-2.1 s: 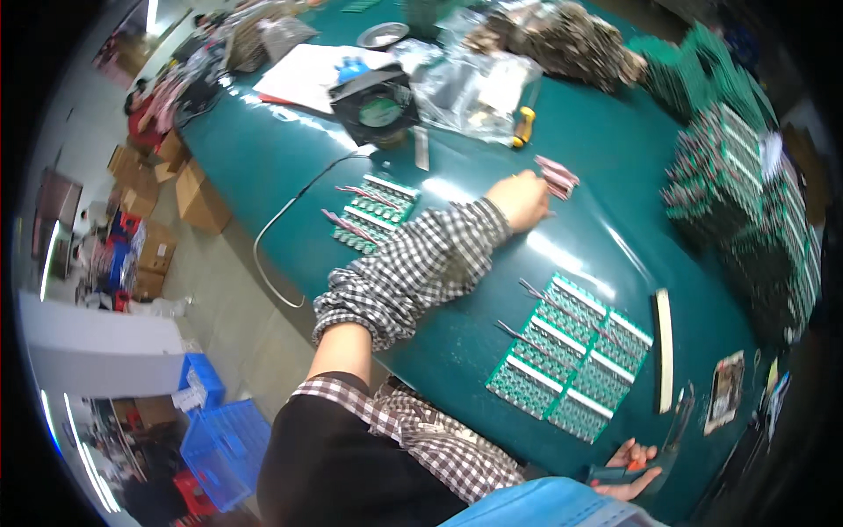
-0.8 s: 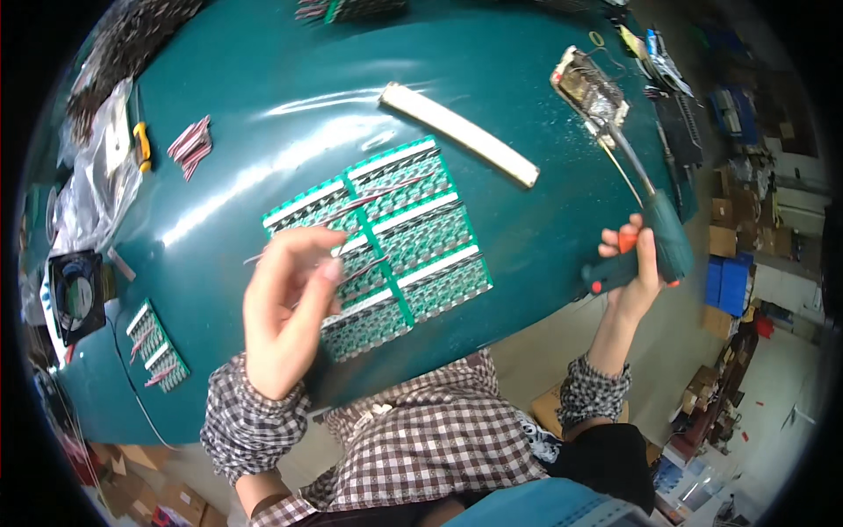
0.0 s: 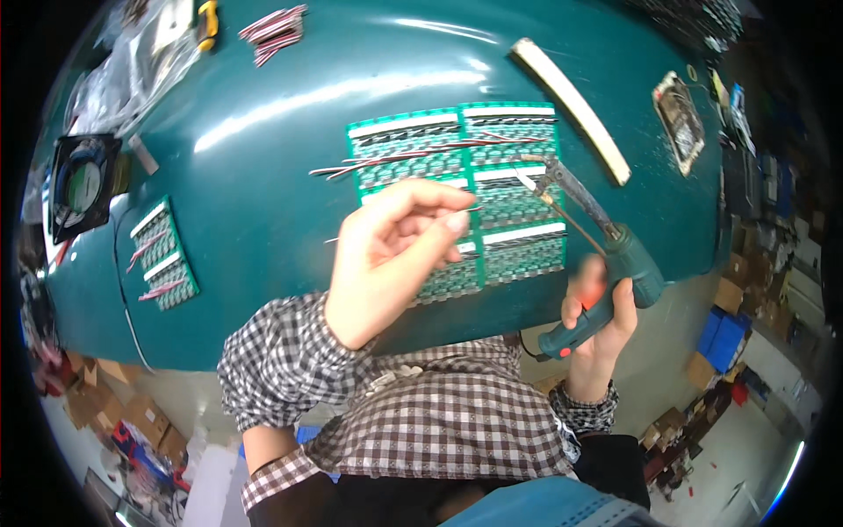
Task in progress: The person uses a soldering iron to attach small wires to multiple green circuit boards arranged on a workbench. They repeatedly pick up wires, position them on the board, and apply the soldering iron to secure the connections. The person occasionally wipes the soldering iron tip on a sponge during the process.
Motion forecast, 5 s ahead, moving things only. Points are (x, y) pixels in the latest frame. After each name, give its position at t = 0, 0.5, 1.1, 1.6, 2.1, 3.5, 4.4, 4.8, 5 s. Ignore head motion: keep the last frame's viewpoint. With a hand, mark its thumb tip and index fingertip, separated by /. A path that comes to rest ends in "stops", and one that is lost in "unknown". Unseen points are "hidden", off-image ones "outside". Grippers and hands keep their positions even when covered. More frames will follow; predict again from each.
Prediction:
green soldering gun: (627, 260) (677, 246) (676, 227) (681, 222) (688, 203) (680, 223) (674, 216) (669, 211) (670, 209)
left hand: (455, 221)/(461, 199) (438, 212)/(436, 171) (452, 208)/(450, 196) (452, 205)/(450, 195) (447, 199)/(444, 192) (438, 205)/(441, 194) (359, 450)/(383, 402) (338, 509)/(375, 481) outside
right hand: (634, 277)/(594, 260) (685, 245)/(665, 235) (688, 230)/(676, 214) (695, 233)/(678, 217) (692, 230)/(674, 215) (684, 227)/(671, 211) (679, 224)/(663, 205) (675, 213)/(658, 195) (676, 211)/(659, 192)

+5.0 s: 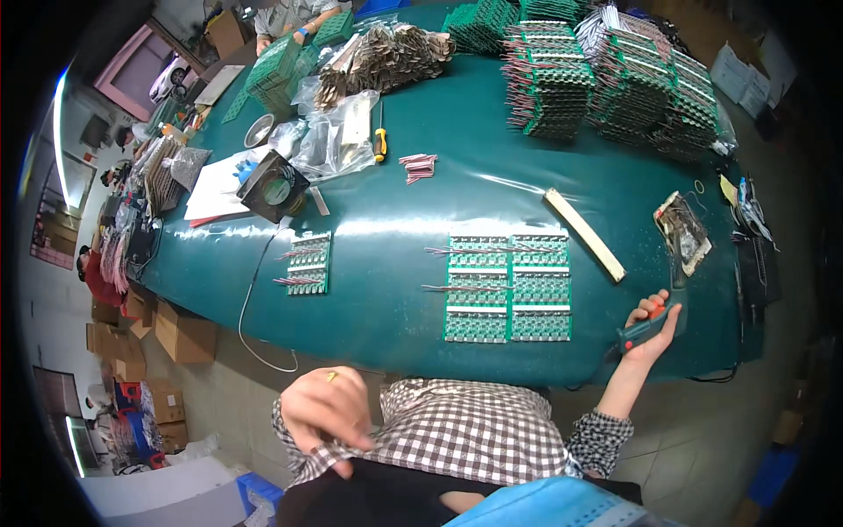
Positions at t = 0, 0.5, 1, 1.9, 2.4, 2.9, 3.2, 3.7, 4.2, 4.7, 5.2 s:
green soldering gun: (674, 303) (665, 304) (669, 307) (613, 333) (613, 337) (697, 312) (700, 319) (686, 319) (730, 307) (710, 306) (734, 328)
small red and white wire: hidden hidden hidden (532, 268) (536, 278) (539, 288) (536, 287) stops
left hand: (345, 463)/(355, 444) outside (393, 473)/(397, 473) (524, 265)/(533, 264) (523, 263)/(532, 268) (541, 305)/(549, 299) (538, 305)/(546, 300) stops
right hand: (679, 303)/(665, 291) (670, 296)/(656, 285) (675, 300)/(661, 290) (608, 360)/(588, 336) (602, 359)/(586, 338) (696, 320)/(706, 299) (696, 330)/(706, 304) (691, 326)/(698, 302) (724, 308)/(716, 306) (692, 311)/(704, 309) (724, 331)/(718, 329)

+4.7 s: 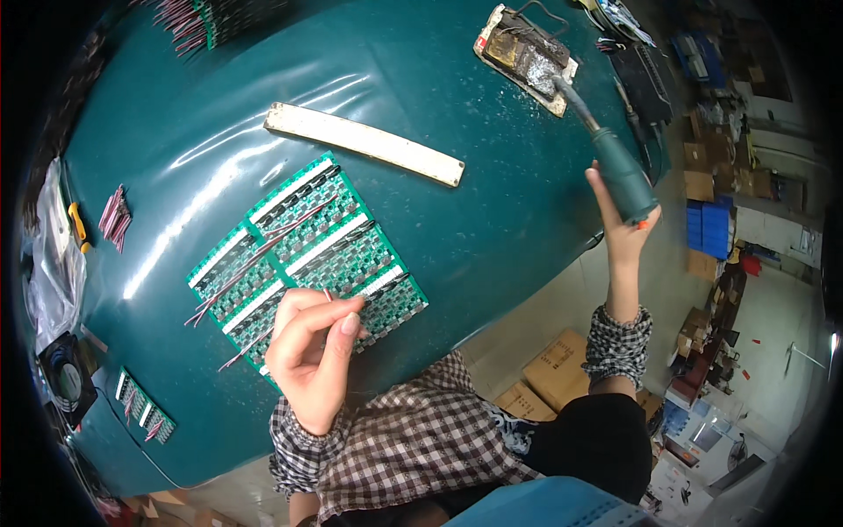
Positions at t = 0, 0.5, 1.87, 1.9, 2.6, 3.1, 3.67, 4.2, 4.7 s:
green soldering gun: (615, 161) (663, 189) (546, 256) (549, 257) (504, 232) (479, 231) (526, 229) (539, 256) (534, 267)
small red and white wire: (328, 295) (332, 299) (317, 360) (317, 354) hidden hidden (297, 309) (311, 292) (311, 293)
left hand: (351, 319)/(355, 303) (352, 324)/(358, 307) (307, 370)/(300, 369) (304, 364)/(296, 362) (345, 337)/(340, 334) (371, 349)/(364, 343) (306, 300)/(300, 298) (311, 289)/(305, 287) (312, 289)/(306, 288)
right hand: (590, 172)/(606, 164) (650, 196)/(635, 188) (545, 298)/(506, 249) (546, 301)/(509, 251) (525, 258)/(476, 240) (501, 261)/(449, 241) (540, 263)/(493, 235) (543, 290)/(505, 259) (531, 303)/(505, 268)

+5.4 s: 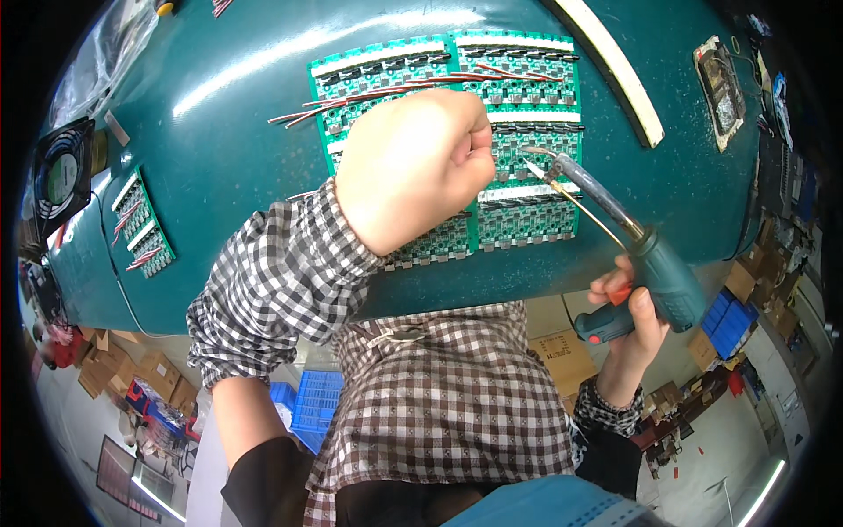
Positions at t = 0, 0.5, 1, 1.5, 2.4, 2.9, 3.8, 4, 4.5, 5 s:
green soldering gun: (655, 263) (652, 261) (642, 272) (642, 276) (636, 273) (636, 273) (639, 274) (640, 276) (770, 246) (715, 272)
right hand: (635, 292)/(621, 251) (626, 291)/(616, 253) (611, 302)/(611, 259) (606, 303)/(612, 261) (600, 303)/(603, 264) (602, 302)/(605, 263) (603, 303)/(608, 261) (614, 303)/(617, 260) (756, 247)/(759, 239) (706, 294)/(682, 256)

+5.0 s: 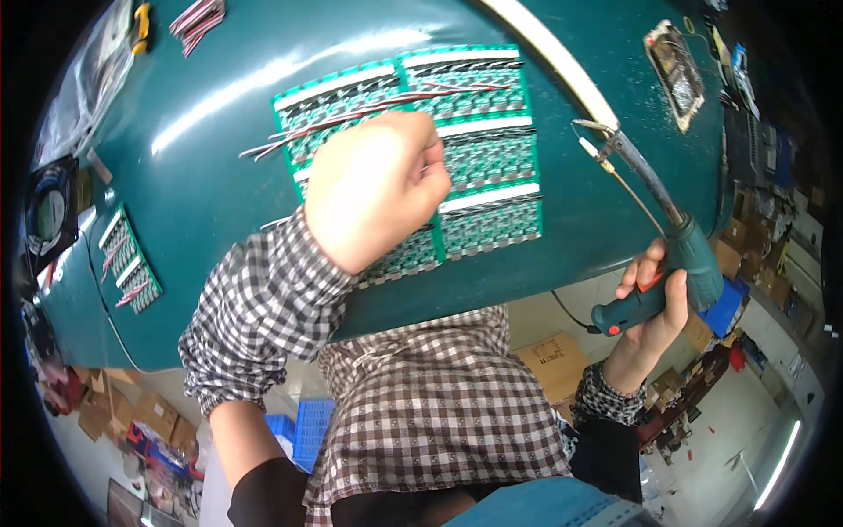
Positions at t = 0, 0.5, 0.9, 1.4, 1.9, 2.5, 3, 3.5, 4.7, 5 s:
green soldering gun: (689, 248) (627, 268) (614, 268) (613, 269) (624, 270) (726, 265) (716, 206) (672, 195) (623, 282) (610, 280)
right hand: (683, 271)/(654, 239) (593, 305)/(592, 262) (578, 305)/(583, 255) (574, 303)/(582, 257) (586, 302)/(593, 256) (712, 288)/(702, 253) (701, 201)/(697, 191) (676, 205)/(659, 190) (589, 310)/(589, 271) (569, 311)/(578, 271)

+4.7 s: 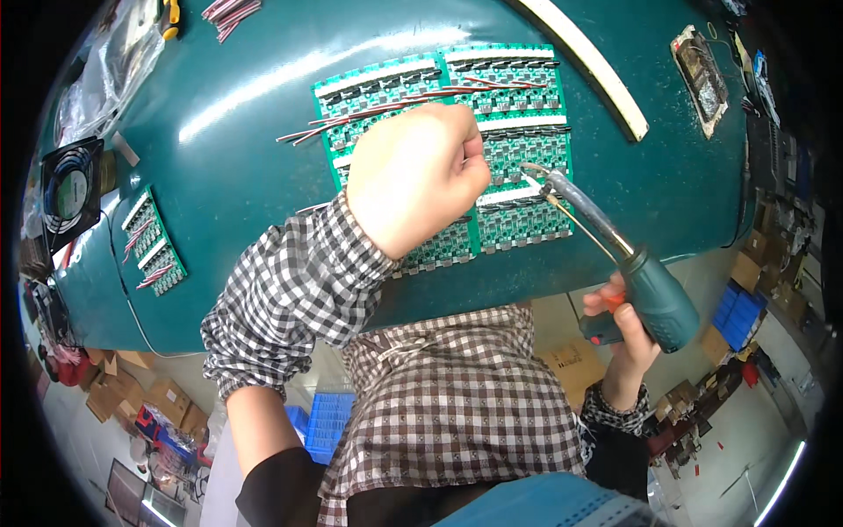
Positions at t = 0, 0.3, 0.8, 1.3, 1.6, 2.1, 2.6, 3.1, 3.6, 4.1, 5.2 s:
green soldering gun: (649, 283) (637, 281) (634, 276) (634, 277) (640, 280) (780, 290) (751, 246) (715, 263) (686, 259) (673, 265) (645, 271)
small red and white wire: (468, 159) (472, 160) (475, 161) (478, 159) (472, 159) (449, 171) (452, 181) (454, 174) (455, 176) (448, 154) (476, 160)
left hand: (472, 158)/(464, 152) (470, 158)/(467, 154) (472, 158)/(469, 154) (473, 158)/(470, 154) (473, 159)/(469, 155) (460, 166)/(456, 162) (457, 181)/(452, 175) (463, 174)/(457, 170) (460, 171)/(456, 165) (452, 151)/(450, 146) (472, 156)/(470, 153)
right hand: (615, 310)/(617, 271) (596, 310)/(606, 270) (591, 308)/(600, 271) (600, 300)/(599, 267) (598, 312)/(610, 270) (756, 286)/(758, 259) (735, 241)/(728, 224) (715, 283)/(687, 262) (675, 288)/(656, 244) (652, 292)/(641, 254) (607, 304)/(612, 264)

